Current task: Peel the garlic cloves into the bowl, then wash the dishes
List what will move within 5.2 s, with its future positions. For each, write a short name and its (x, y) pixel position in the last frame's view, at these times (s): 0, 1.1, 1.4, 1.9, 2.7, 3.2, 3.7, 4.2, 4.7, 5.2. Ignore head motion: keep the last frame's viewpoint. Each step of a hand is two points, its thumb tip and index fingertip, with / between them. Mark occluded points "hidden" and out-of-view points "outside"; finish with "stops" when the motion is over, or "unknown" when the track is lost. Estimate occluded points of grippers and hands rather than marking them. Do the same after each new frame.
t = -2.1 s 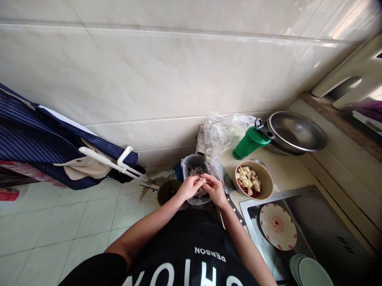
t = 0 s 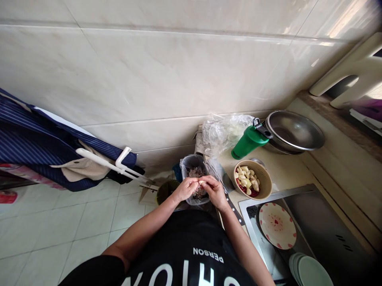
large pale garlic clove: (201, 183) (201, 180) (206, 177) (203, 180) (201, 183) (202, 183) (205, 179) (202, 179) (251, 175) hidden
left hand: (198, 182)/(197, 190) (199, 182)/(198, 190) (199, 179)/(194, 187) (203, 182)/(198, 190) (199, 183)/(195, 192) (200, 184)/(196, 192) (200, 180)/(195, 189) (202, 178)/(197, 188) (194, 172)/(195, 179) (194, 170)/(201, 179)
right hand: (202, 183)/(199, 181) (203, 182)/(201, 177) (207, 181)/(206, 174) (203, 185)/(203, 178) (200, 186)/(199, 181) (200, 186)/(201, 180) (206, 178)/(204, 176) (207, 177)/(204, 180) (251, 173)/(251, 174) (200, 181)/(200, 177)

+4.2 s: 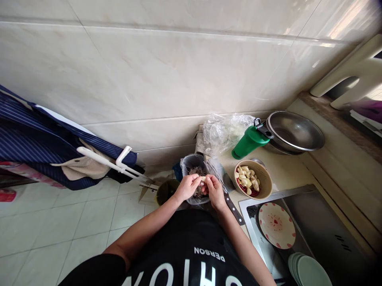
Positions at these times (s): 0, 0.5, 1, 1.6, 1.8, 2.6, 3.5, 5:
large pale garlic clove: (203, 179) (251, 175) hidden hidden hidden hidden hidden hidden
small garlic clove: hidden hidden (196, 180) (194, 178) (202, 174) (201, 181) (197, 182) (202, 177)
left hand: (202, 177)/(198, 187) (194, 172)/(195, 179) (194, 169)/(201, 178) (196, 172)/(199, 173) (198, 175)/(199, 177) (202, 180)/(199, 189) (199, 179)/(195, 190) (200, 177)/(198, 184)
right hand: (207, 176)/(205, 180) (251, 173)/(251, 173) (201, 181)/(200, 176) (197, 178)/(195, 178) (204, 173)/(204, 175) (202, 182)/(201, 179) (199, 182)/(196, 180) (204, 174)/(202, 178)

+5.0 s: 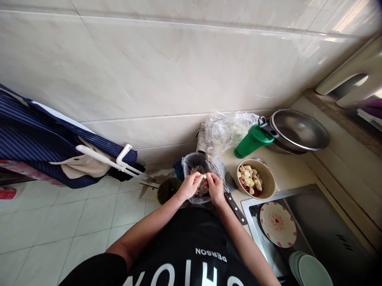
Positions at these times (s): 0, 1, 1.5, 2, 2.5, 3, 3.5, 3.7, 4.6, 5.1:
right hand: (207, 173)/(204, 178) (212, 176)/(212, 177) (205, 179)/(204, 179) (205, 181)/(203, 182) (203, 180)/(202, 178) (210, 176)/(210, 173) (207, 178)/(207, 176) (206, 180)/(203, 179) (207, 180)/(206, 177) (206, 181)/(204, 180)

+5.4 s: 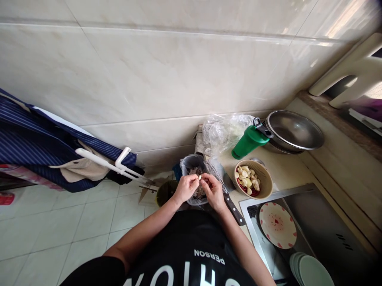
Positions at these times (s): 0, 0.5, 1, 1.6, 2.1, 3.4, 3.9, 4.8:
right hand: (201, 182)/(200, 177) (205, 178)/(200, 180) (207, 179)/(205, 178) (203, 181)/(201, 180) (201, 182)/(200, 182) (207, 175)/(207, 177) (201, 178)/(202, 182) (200, 178)/(199, 185)

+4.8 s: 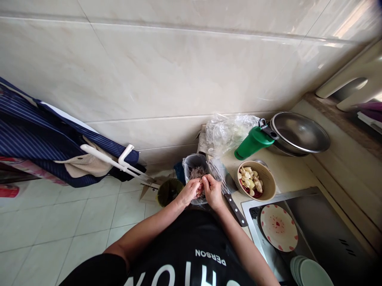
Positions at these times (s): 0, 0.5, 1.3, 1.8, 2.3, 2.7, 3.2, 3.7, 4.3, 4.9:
small garlic clove: (202, 180) (202, 179) (202, 179) (208, 176) (202, 179) (202, 179) (201, 179) (209, 177) (203, 179) (202, 180)
right hand: (203, 178)/(202, 184) (204, 177)/(202, 185) (205, 180)/(202, 181) (211, 176)/(208, 177) (208, 181)/(201, 179) (208, 180)/(200, 179) (203, 180)/(200, 179) (211, 176)/(210, 175) (207, 180)/(203, 179) (202, 181)/(201, 180)

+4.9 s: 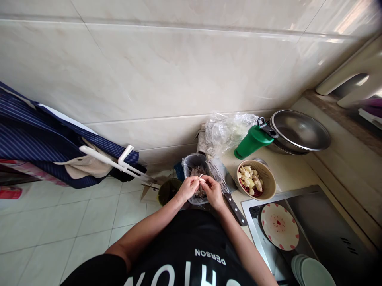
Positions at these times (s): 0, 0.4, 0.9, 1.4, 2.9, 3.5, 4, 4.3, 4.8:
small garlic clove: (201, 180) (208, 178) (203, 180) (203, 178) (208, 177) (201, 178) (210, 175) (202, 179) (201, 179)
right hand: (201, 181)/(200, 180) (212, 175)/(210, 176) (205, 180)/(204, 181) (206, 177)/(205, 178) (211, 174)/(209, 176) (203, 181)/(201, 178) (212, 175)/(210, 174) (204, 179)/(201, 179) (204, 180)/(199, 179)

